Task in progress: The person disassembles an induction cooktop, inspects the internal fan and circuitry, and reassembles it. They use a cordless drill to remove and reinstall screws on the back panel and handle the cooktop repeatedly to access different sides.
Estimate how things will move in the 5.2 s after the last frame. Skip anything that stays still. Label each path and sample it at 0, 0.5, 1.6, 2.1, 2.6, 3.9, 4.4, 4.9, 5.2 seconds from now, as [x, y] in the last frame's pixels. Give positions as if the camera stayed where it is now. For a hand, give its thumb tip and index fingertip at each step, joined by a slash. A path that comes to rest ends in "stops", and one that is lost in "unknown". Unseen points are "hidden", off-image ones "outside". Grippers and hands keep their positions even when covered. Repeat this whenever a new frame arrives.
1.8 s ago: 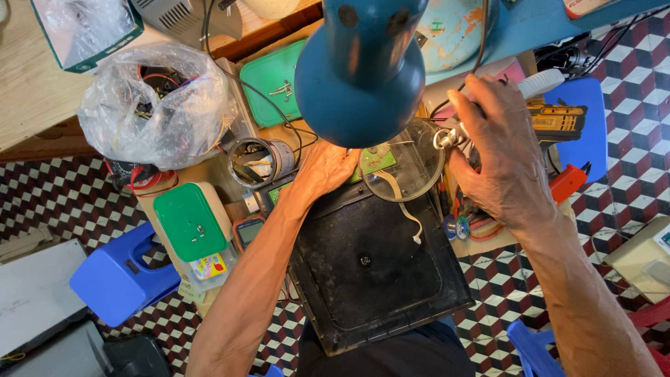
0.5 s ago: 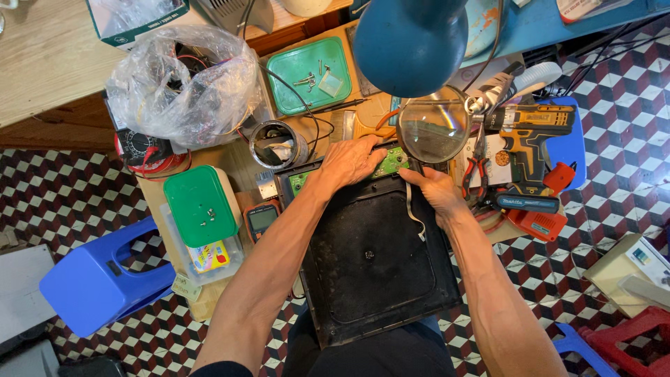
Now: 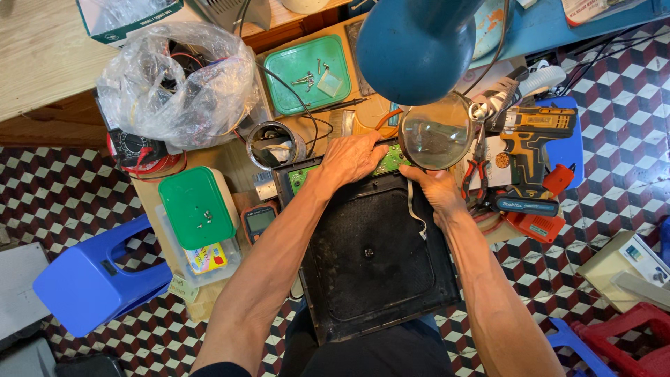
black cooktop top panel: [368, 245] [367, 244] [369, 243] [368, 244] [367, 243] [308, 274] [294, 278] [293, 286] [315, 290]
left hand: [385, 148]/[372, 149] [384, 147]/[371, 149] [383, 144]/[371, 147] [383, 143]/[372, 146] [382, 143]/[373, 145] [252, 232]/[268, 227] [286, 243]/[301, 241] [296, 238]/[313, 238] [304, 222]/[322, 221]
right hand: [402, 169]/[401, 165] [400, 167]/[402, 162] [419, 160]/[419, 147] [407, 158]/[411, 144] [409, 157]/[408, 147] [372, 219]/[355, 240] [355, 228]/[341, 244] [358, 250]/[354, 251] [357, 348]/[342, 300]

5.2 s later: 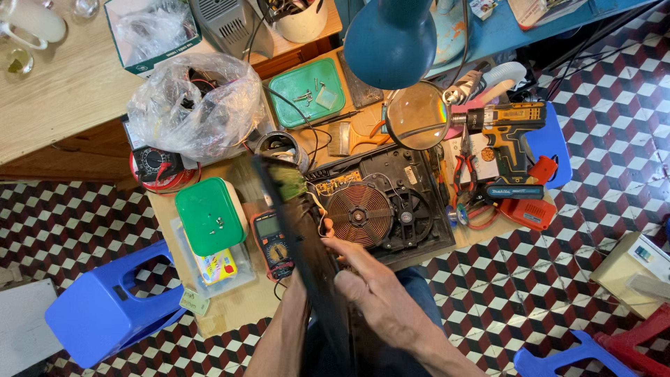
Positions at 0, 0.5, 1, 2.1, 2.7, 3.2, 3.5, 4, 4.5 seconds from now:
black cooktop top panel: [312, 267] [358, 261] [379, 255] [419, 221] [416, 201] [412, 208] [407, 210] [412, 204] [407, 203]
left hand: [300, 218]/[318, 220] [314, 184]/[306, 203] [342, 187]/[354, 186] [396, 138]/[389, 123] [394, 179]/[385, 161] [397, 179]/[389, 161] [400, 162]/[399, 149] [358, 182]/[358, 178] [391, 179]/[383, 140]
right hand: [348, 275]/[335, 250] [408, 278]/[409, 297] [447, 271]/[430, 267] [409, 264]/[444, 204] [426, 249]/[434, 195] [412, 247]/[426, 194] [406, 247]/[419, 196] [413, 244]/[423, 189] [402, 236]/[421, 188]

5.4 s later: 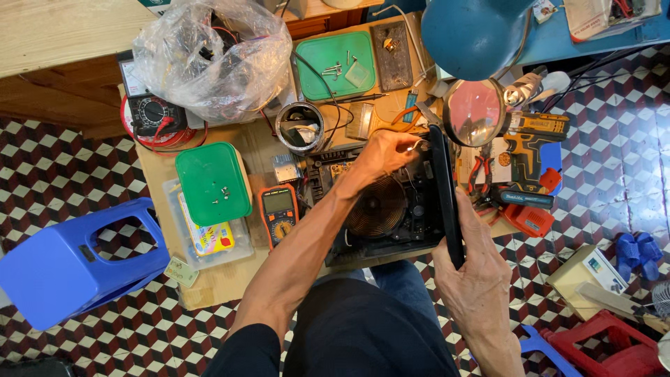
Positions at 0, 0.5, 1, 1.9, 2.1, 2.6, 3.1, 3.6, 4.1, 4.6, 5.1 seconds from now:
black cooktop top panel: [446, 201] [441, 203] [435, 204] [437, 207] [436, 209] [431, 206] [416, 205] [415, 198] [416, 198] [415, 197] [406, 198]
left hand: [414, 150]/[418, 134] [365, 164]/[363, 158] [381, 167]/[376, 170] [380, 162]/[380, 160] [400, 152]/[405, 131] [404, 145]/[405, 139] [368, 160]/[368, 157] [371, 157]/[369, 163] [371, 157]/[367, 164] stops
right hand: [440, 238]/[464, 191] [438, 241]/[459, 195] [432, 244]/[454, 196] [431, 245]/[458, 198] [430, 247]/[455, 198] [426, 247]/[449, 197] [406, 248]/[427, 199] [402, 246]/[423, 198] [402, 244]/[422, 199] [400, 246]/[422, 196] [388, 247]/[409, 197]

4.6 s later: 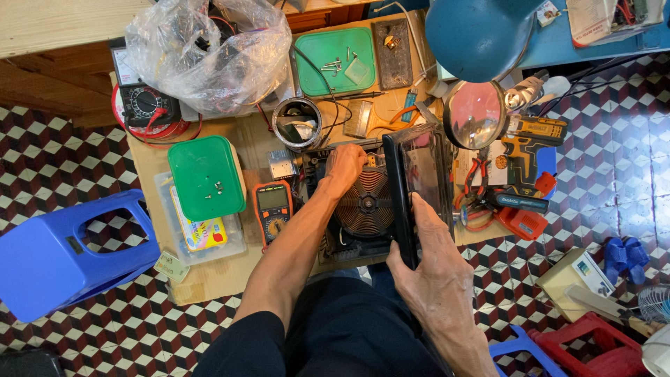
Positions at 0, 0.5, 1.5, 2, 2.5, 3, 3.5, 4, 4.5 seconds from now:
black cooktop top panel: [412, 196] [403, 197] [401, 197] [401, 195] [395, 200] [369, 204] [377, 212] [378, 216] [383, 216]
left hand: [365, 158]/[363, 158] [367, 160]/[366, 158] [365, 162]/[363, 160] [364, 159]/[360, 160] [315, 191]/[340, 197] [305, 200]/[294, 191] [319, 204]/[300, 193] [315, 204]/[301, 202] [318, 193]/[296, 188]
right hand: [395, 245]/[420, 195] [383, 246]/[407, 196] [386, 247]/[409, 196] [385, 246]/[410, 196] [334, 246]/[358, 201] [439, 195]/[450, 188] [444, 206]/[454, 201] [455, 197]/[449, 204] [458, 188]/[453, 216]

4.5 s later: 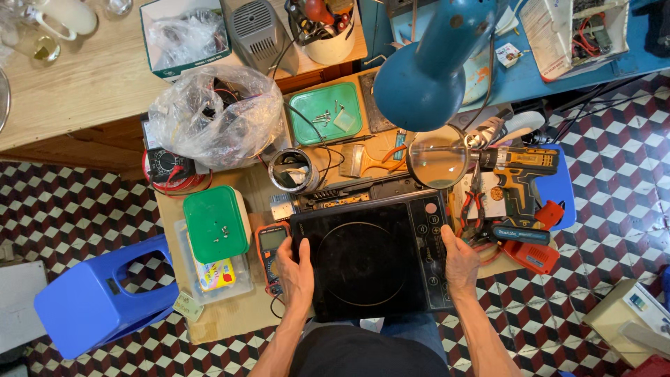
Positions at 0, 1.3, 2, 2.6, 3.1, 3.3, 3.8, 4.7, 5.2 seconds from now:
black cooktop top panel: [371, 259] [368, 248] [375, 247] [378, 248] [377, 249] [381, 244] [380, 246] [374, 253] [375, 308]
cooktop base with copper coil and fan: [358, 194] [358, 194] [358, 194] [358, 194] hidden hidden hidden [376, 264] [372, 317]
left hand: [306, 240]/[290, 235] [398, 185]/[384, 195] [406, 187]/[394, 178] [315, 255]/[299, 248] [313, 258]/[301, 250] [318, 269]/[310, 264] [317, 271]/[309, 266] [316, 251]/[308, 257] [306, 306]/[306, 285]
right hand: [445, 228]/[444, 255] [435, 212]/[433, 238] [441, 214]/[441, 233] [441, 211]/[443, 222] [430, 234]/[446, 223] [436, 246]/[446, 239] [438, 245]/[448, 244] [431, 235]/[438, 244] [442, 310]/[441, 302]

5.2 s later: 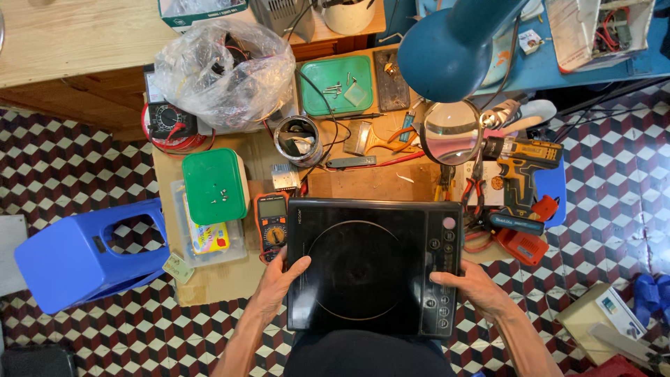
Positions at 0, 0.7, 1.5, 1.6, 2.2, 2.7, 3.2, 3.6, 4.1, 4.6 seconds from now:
black cooktop top panel: [373, 268] [366, 278] [380, 228] [368, 229] [367, 213] [355, 202] [357, 212] [358, 213] [342, 187] [347, 185]
cooktop base with copper coil and fan: [373, 268] [368, 255] [380, 226] [355, 199] [369, 221] [379, 214] [378, 233] [390, 257] stops
left hand: [309, 257]/[308, 241] [296, 246]/[305, 205] [297, 228]/[301, 202] [295, 227]/[296, 210] [308, 205]/[308, 206] [299, 199]/[285, 196] [294, 207]/[293, 203] [280, 210]/[276, 200] [259, 183]/[263, 177] [259, 183]/[235, 165]
right hand: [436, 275]/[435, 270] [436, 280]/[440, 253] [449, 234]/[446, 225] [434, 245]/[442, 228] [417, 196]/[428, 191] [421, 197]/[429, 193] [428, 206]/[438, 201] [441, 204]/[436, 193] [436, 164]/[430, 156] [452, 168]/[434, 158]

